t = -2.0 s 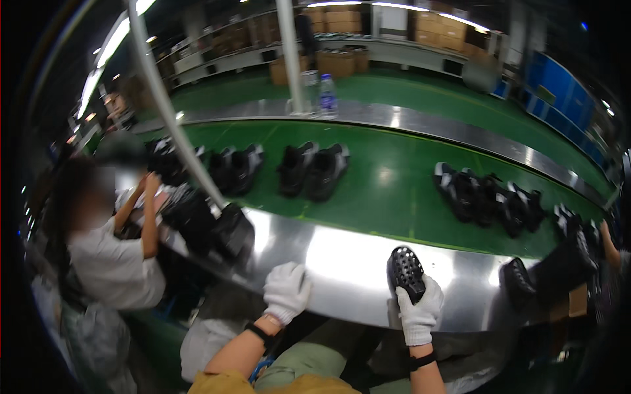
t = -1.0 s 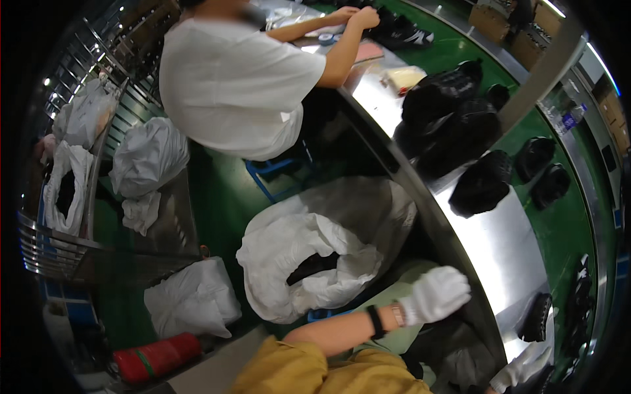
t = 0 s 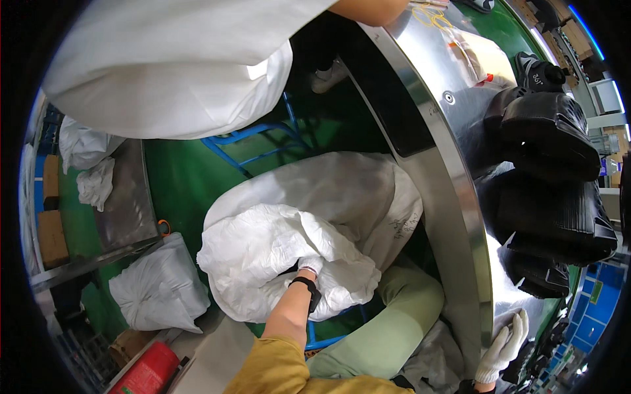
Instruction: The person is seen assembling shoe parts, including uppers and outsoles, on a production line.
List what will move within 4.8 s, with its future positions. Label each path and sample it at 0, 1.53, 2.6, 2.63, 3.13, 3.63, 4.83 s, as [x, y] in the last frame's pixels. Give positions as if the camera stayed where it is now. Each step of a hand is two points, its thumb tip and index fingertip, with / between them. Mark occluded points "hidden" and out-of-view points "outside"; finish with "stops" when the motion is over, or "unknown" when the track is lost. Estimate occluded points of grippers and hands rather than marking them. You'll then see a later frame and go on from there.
thick stack of black perforated insoles: hidden [299, 301] [443, 379] [448, 373] [503, 343] [566, 338] [601, 209]
white woven sack: [306, 241] [306, 241] [306, 241] [306, 241] [306, 241] [306, 241] [300, 253]
left hand: [322, 257]/[319, 256] [281, 282]/[272, 285] [466, 354]/[472, 351] [468, 350]/[474, 345] [512, 350]/[512, 310] [559, 364]/[583, 313] [292, 280]/[291, 276]
right hand: [509, 331]/[518, 316] [503, 318]/[508, 311] [490, 373]/[491, 353] [496, 365]/[493, 350] [524, 355]/[519, 341] [558, 376]/[569, 332] [420, 346]/[428, 334]

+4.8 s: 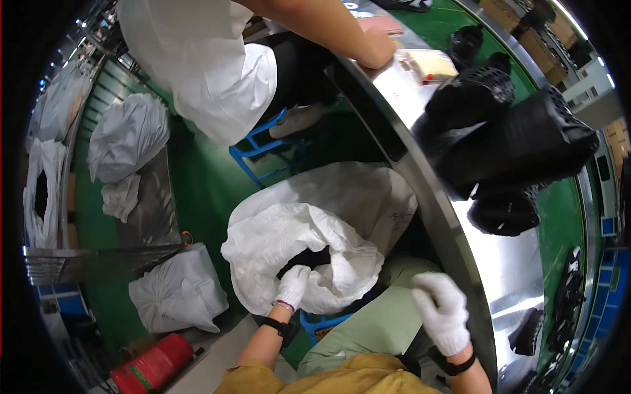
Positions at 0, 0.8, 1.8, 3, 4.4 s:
white woven sack: [315, 241] [304, 222] [315, 220] [305, 212] [338, 174]
left hand: [309, 267]/[309, 265] [280, 204]/[265, 193] [227, 205]/[223, 189] [238, 226]/[239, 215] [343, 201]/[346, 191]
right hand: [415, 295]/[419, 280] [360, 261]/[382, 250] [411, 206]/[403, 199] [381, 187]/[376, 173] [400, 190]/[399, 173]

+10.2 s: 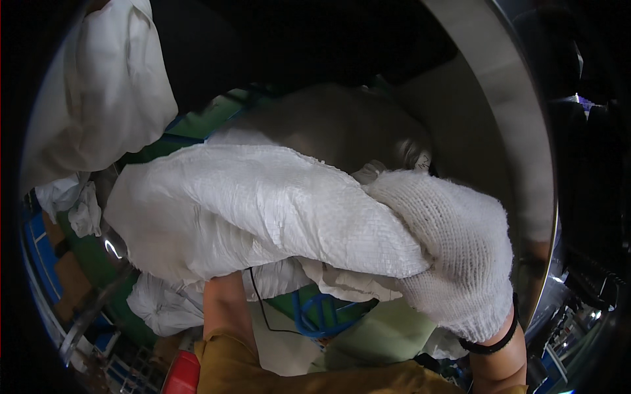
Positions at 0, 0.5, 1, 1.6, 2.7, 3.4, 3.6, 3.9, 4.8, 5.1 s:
white woven sack: [281, 207] [272, 219] [267, 231] [293, 222] [293, 222] [275, 205] [259, 204] [298, 186] stops
medium stack of black perforated insoles: hidden hidden hidden [379, 360] [528, 356] [524, 383] [524, 383] hidden hidden hidden
right hand: [382, 250]/[379, 199] [349, 262]/[351, 202] [352, 253]/[369, 228] [379, 388]/[441, 326] [538, 340]/[539, 328] [428, 376]/[436, 367] [394, 354]/[399, 343] [422, 325]/[430, 311] [446, 314]/[451, 304] [445, 314]/[449, 305]

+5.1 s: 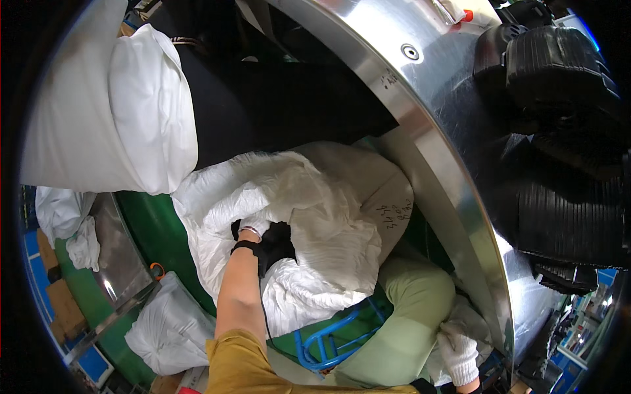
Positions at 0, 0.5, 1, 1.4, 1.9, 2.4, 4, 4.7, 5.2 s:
thick stack of black perforated insoles: hidden hidden hidden [268, 241] [260, 246] [256, 274] outside [536, 353] [549, 363]
left hand: [269, 219]/[263, 213] [275, 222]/[269, 211] [277, 221]/[269, 211] [267, 230]/[254, 217] [245, 248]/[239, 243] [228, 279]/[226, 266] outside [525, 360]/[511, 366] [520, 363]/[529, 348]
right hand: [441, 336]/[444, 327] [440, 331]/[443, 323] [440, 332]/[443, 326] [440, 332]/[444, 325] [440, 331]/[443, 324] [427, 333]/[433, 325] unknown

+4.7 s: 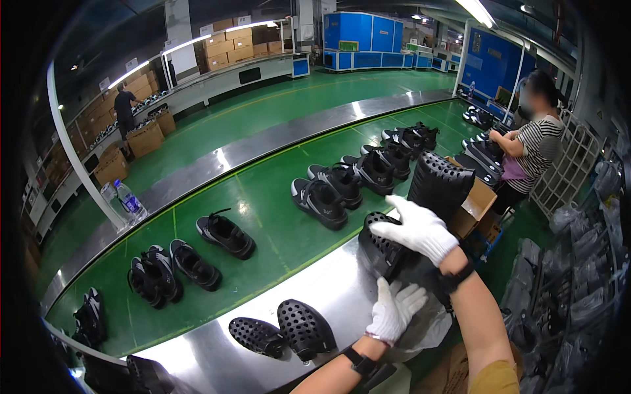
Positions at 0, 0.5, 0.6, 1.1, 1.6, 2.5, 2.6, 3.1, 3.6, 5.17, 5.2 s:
short stack of black perforated insoles: [256, 336] [256, 336] [256, 336] [326, 288] [340, 290] stops
medium stack of black perforated insoles: [305, 328] [305, 328] [305, 328] [355, 276] [376, 267] stops
black and grey sneaker: [146, 281] [146, 281] [146, 281] [146, 281] [146, 281] [168, 268] [186, 263] [207, 319] [204, 353] [221, 341] [220, 341]
black and grey sneaker: [165, 273] [165, 273] [165, 273] [165, 273] [165, 273] [205, 266] [226, 264] [259, 320] [264, 312] stops
black and grey sneaker: [195, 265] [195, 265] [195, 265] [195, 265] [195, 265] [295, 204] [306, 196] [296, 200] stops
black and grey sneaker: [226, 235] [226, 235] [226, 235] [226, 235] [226, 235] [311, 188] [321, 182] stops
left hand: [379, 279]/[402, 281] [287, 373]/[278, 356] [262, 359]/[236, 342] [349, 310]/[336, 284] [186, 282]/[173, 276] [211, 289]/[202, 278] [227, 296]/[220, 286] [253, 364]/[241, 349] [249, 379]/[230, 358] [243, 357]/[235, 344] [244, 357]/[236, 344]
right hand: [375, 227]/[392, 199] [375, 261]/[384, 221] [320, 317]/[318, 282] [364, 296]/[366, 278] [291, 330]/[287, 315] [307, 211]/[308, 208] [316, 203]/[319, 201] [239, 296]/[240, 277] [295, 361]/[291, 341] [362, 297]/[357, 289] [363, 298]/[358, 290]

